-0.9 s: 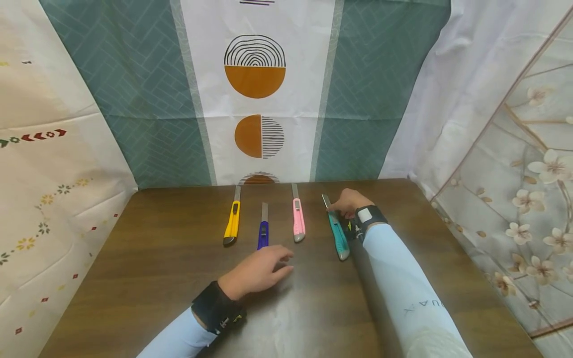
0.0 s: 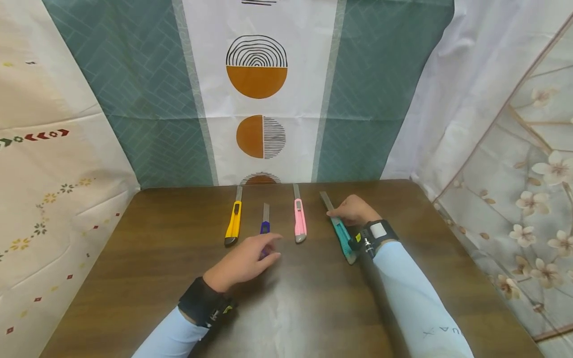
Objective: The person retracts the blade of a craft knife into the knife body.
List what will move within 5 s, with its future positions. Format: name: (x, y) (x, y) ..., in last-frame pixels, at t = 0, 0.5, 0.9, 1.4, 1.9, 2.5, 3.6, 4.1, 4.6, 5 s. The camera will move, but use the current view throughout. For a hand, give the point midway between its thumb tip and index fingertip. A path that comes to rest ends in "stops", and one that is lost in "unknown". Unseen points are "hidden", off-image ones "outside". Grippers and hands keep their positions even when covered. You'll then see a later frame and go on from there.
teal craft knife: (341, 236) (316, 236) (301, 238) (286, 240) (284, 241) (283, 240) (285, 238) stops
left hand: (278, 249) (287, 254) (296, 265) (290, 264) stops
right hand: (332, 218) (308, 214) (294, 216) (281, 222) stops

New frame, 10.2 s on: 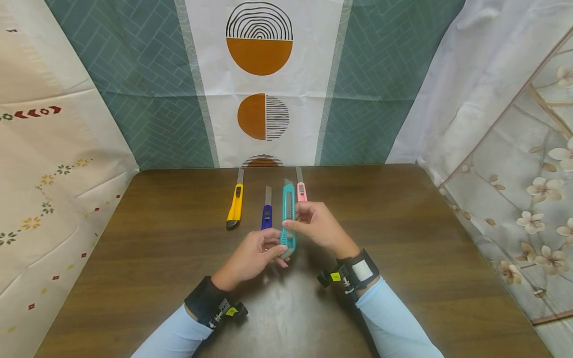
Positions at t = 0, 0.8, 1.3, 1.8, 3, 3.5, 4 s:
teal craft knife: (288, 220) (288, 217) (286, 217) (286, 217) (310, 253) (313, 256) (314, 258)
left hand: (286, 245) (285, 242) (284, 242) (283, 241) (313, 279) stops
right hand: (281, 222) (281, 228) (280, 229) (281, 230) (307, 250) stops

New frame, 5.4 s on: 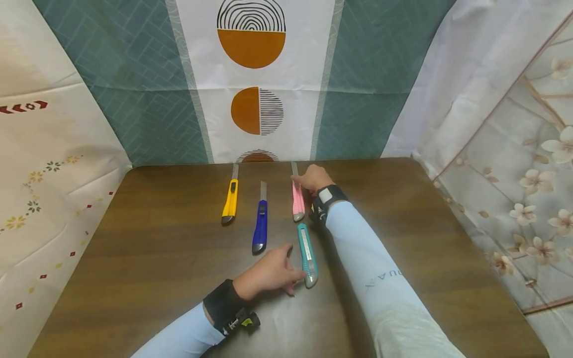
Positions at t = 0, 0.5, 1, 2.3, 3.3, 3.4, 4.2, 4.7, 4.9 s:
pink craft knife: (297, 197) (298, 198) (295, 190) (290, 226) stops
left hand: (297, 260) (294, 258) (283, 243) (293, 248) stops
right hand: (297, 182) (293, 185) (291, 177) (285, 204) stops

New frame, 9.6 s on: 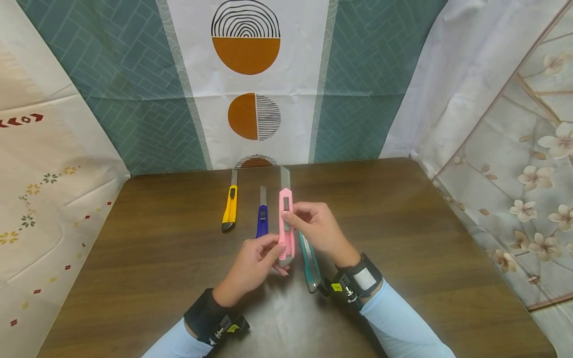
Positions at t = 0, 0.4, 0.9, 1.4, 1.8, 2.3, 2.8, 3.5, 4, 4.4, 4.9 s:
right hand: (278, 216) (278, 218) (279, 217) (281, 223) (280, 224) (279, 227) (279, 231) stops

